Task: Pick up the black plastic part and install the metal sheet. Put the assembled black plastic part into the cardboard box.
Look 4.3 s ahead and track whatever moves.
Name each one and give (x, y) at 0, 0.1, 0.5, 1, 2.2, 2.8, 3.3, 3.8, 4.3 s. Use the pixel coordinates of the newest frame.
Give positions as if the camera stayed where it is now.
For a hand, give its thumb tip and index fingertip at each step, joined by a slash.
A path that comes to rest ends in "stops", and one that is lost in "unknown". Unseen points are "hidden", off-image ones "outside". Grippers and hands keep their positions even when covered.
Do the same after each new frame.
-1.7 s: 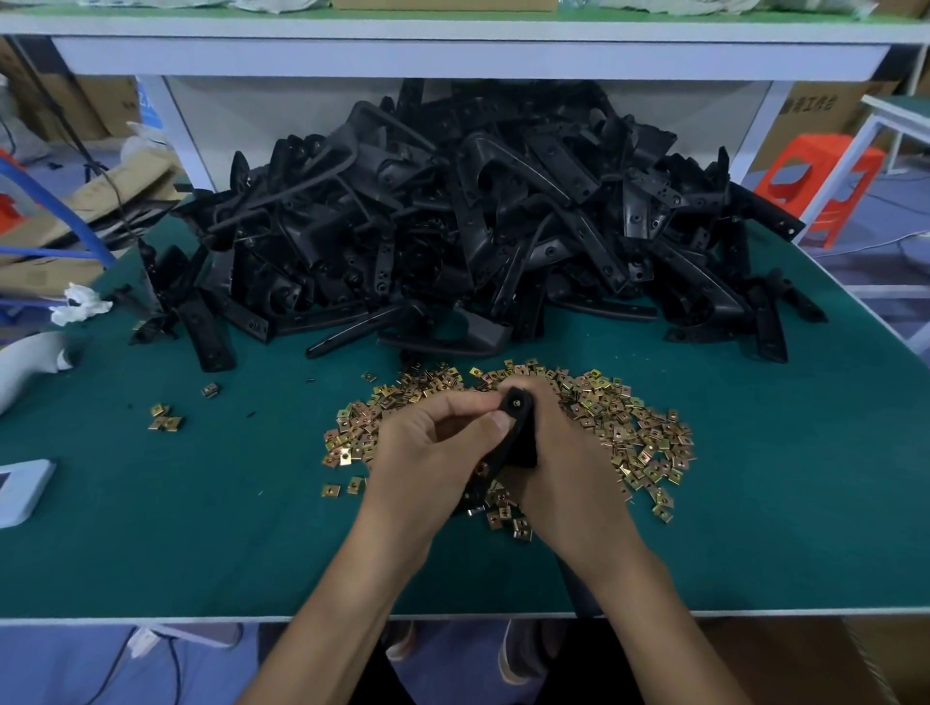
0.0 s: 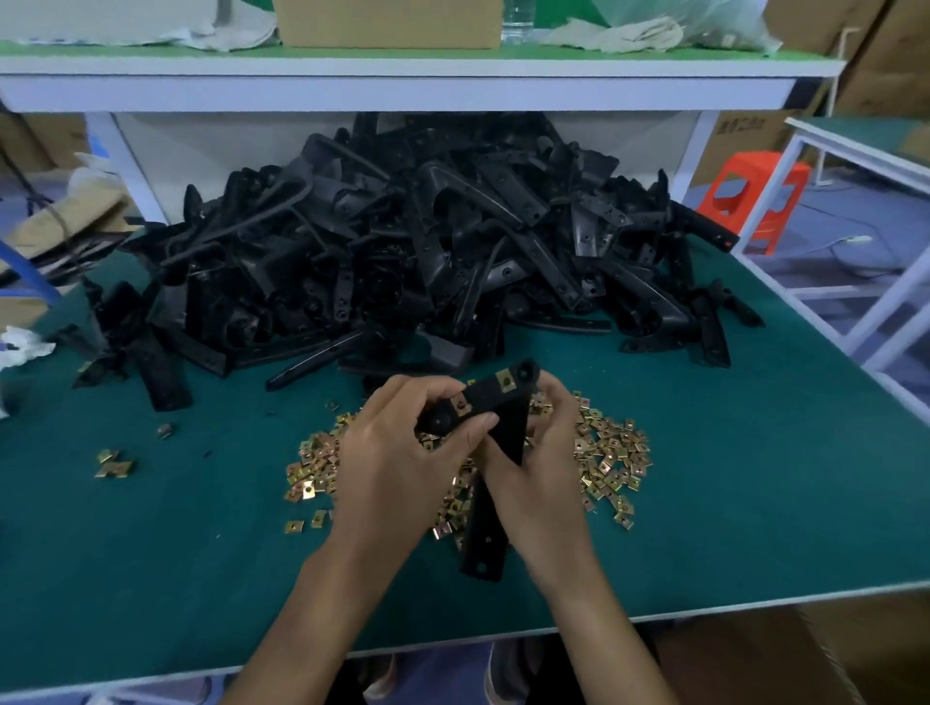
black angled plastic part: (498, 443) (527, 453) hidden hidden hidden hidden hidden hidden hidden
black angled plastic part: hidden hidden hidden hidden (620, 246) (559, 469) (547, 466) (520, 461) (518, 458)
small brass metal clip: (506, 381) (525, 387) hidden hidden hidden hidden hidden hidden hidden
left hand: (485, 419)/(464, 396) (504, 424)/(480, 398) unknown
right hand: (471, 420)/(524, 374) (493, 432)/(540, 392) unknown

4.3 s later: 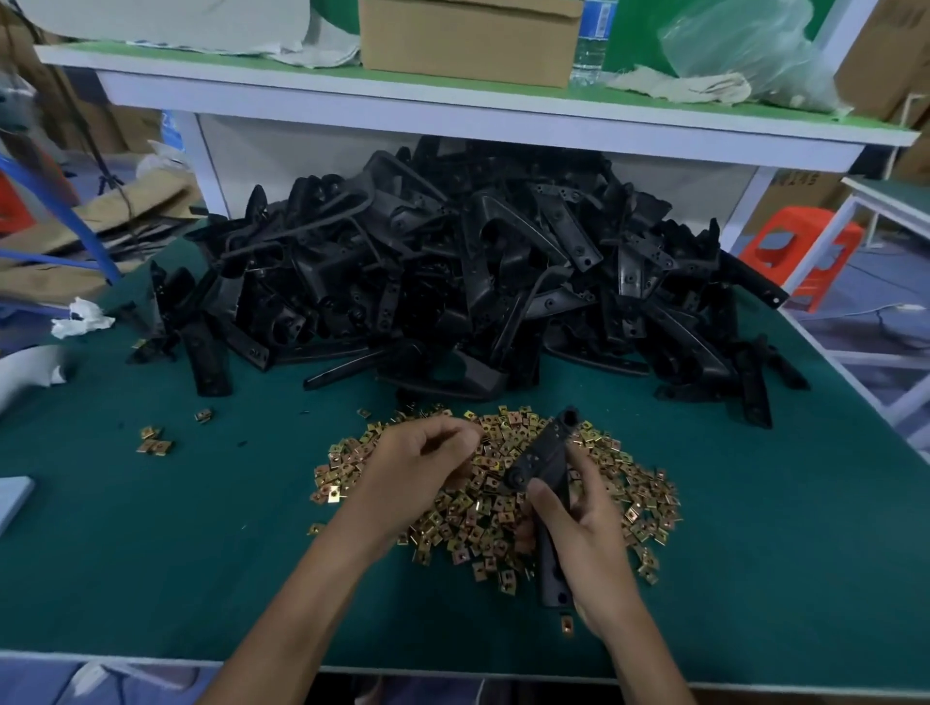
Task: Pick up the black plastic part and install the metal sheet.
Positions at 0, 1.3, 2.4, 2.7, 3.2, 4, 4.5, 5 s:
small brass metal clip: (474, 432) (519, 463) stops
small brass metal clip: hidden hidden hidden hidden hidden (469, 386) (495, 379) (531, 418)
left hand: (474, 437)/(488, 431) (529, 474)/(517, 421) (424, 426)/(426, 418) (429, 421)/(424, 421) (421, 425)/(416, 419) (469, 408)/(482, 372) (497, 393)/(512, 358) (517, 410)/(545, 405)

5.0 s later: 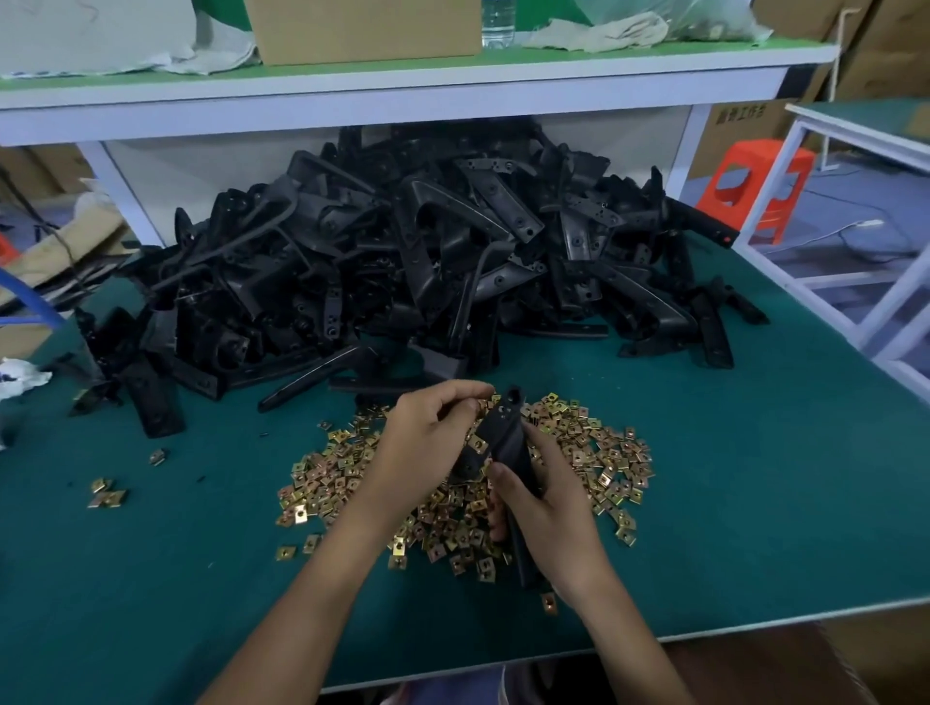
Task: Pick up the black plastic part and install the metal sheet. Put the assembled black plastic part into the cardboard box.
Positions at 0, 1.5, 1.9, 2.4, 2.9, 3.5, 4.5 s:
black angled plastic part: (511, 465) (513, 463) (518, 461) (528, 461) (525, 432) (557, 430) outside
small brass metal clip: (477, 443) (475, 448) (477, 445) (479, 442) (477, 404) (518, 395) outside
small brass metal clip: (485, 403) (496, 398) (502, 407) (509, 406) (516, 371) (562, 366) outside
left hand: (470, 397)/(496, 387) (498, 397)/(502, 381) (523, 428)/(512, 395) (515, 431)/(502, 421) (518, 404)/(502, 363) (533, 409)/(503, 396) (696, 572)/(709, 572)
right hand: (495, 463)/(506, 422) (490, 464)/(503, 424) (497, 462)/(508, 426) (503, 462)/(516, 418) (502, 423)/(520, 386) (531, 422)/(557, 385) outside

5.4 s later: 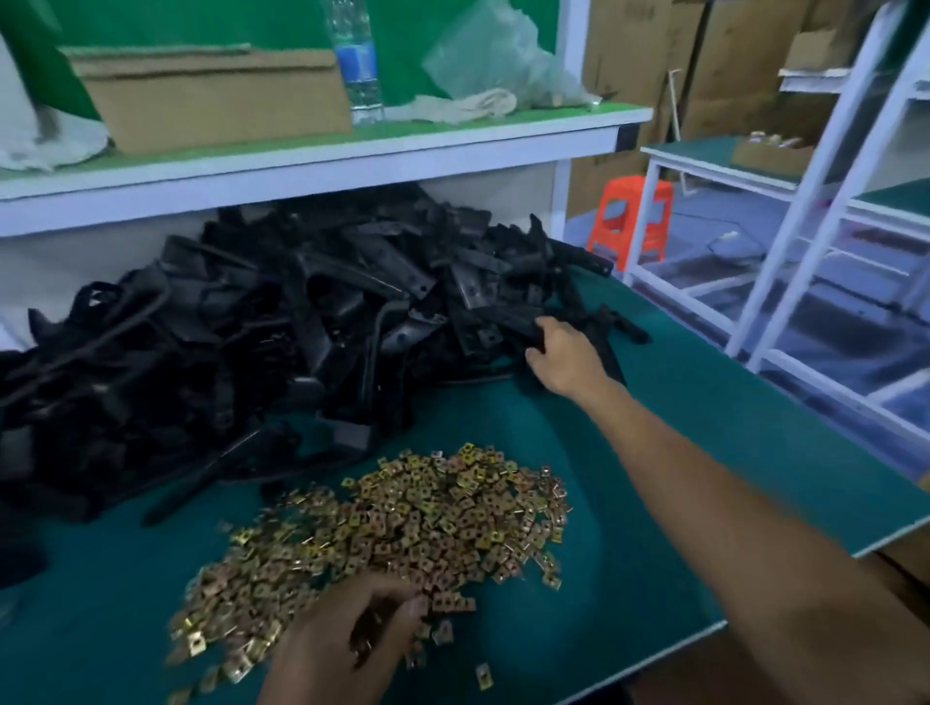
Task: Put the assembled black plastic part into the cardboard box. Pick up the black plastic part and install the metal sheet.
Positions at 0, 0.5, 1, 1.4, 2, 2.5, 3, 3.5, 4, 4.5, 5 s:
black angled plastic part: (526, 326) (559, 304) (443, 494) (524, 528) (535, 542) (460, 542) (433, 551) stops
small brass metal clip: hidden hidden hidden hidden hidden (343, 531) (347, 524) (354, 535) (365, 539) stops
left hand: (426, 609)/(426, 586) (377, 581)/(382, 567) (398, 527)/(406, 568) (429, 576)/(440, 595) (468, 621)/(469, 632) (331, 530)/(353, 530) (339, 526)/(349, 510) (345, 530)/(354, 517) (365, 539)/(359, 518) (389, 547)/(363, 527) (380, 545)/(365, 523)
right hand: (529, 347)/(540, 325) (555, 291)/(560, 292) (562, 513)/(567, 470) (501, 555)/(504, 491) (513, 561)/(524, 509) (436, 560)/(450, 506) (414, 573)/(422, 520) stops

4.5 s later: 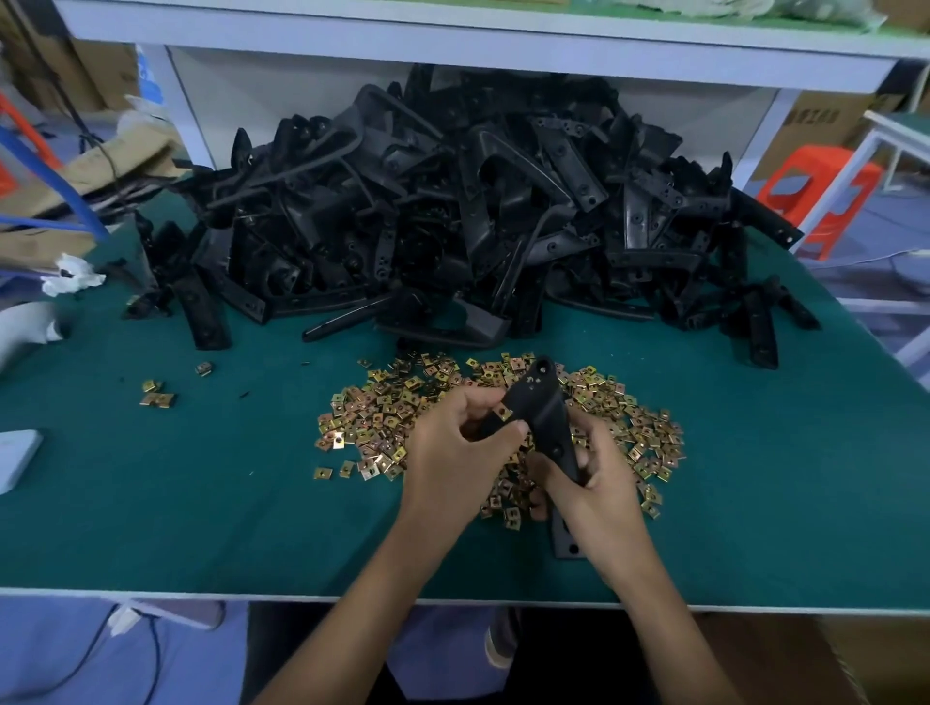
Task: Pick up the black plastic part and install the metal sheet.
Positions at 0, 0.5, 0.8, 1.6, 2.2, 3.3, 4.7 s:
small brass metal clip: hidden hidden hidden hidden (487, 368) (518, 373) (540, 376)
left hand: (522, 421)/(506, 396) (518, 416)/(507, 394) (438, 389)/(448, 383) (452, 362)/(462, 377) (479, 367)/(490, 359) (510, 371)/(521, 367) (552, 395)/(533, 375)

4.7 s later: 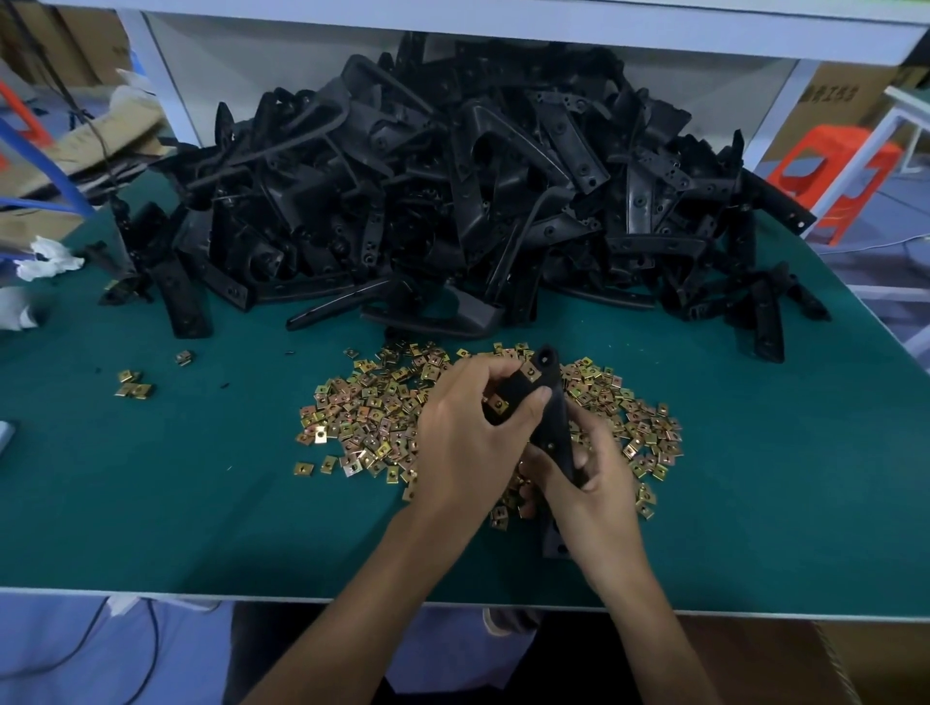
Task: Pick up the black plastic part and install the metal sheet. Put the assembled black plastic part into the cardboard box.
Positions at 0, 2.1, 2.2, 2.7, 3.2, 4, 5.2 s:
black angled plastic part: (519, 237) (519, 237) (519, 237) (519, 237) (519, 237) (519, 237) (612, 446)

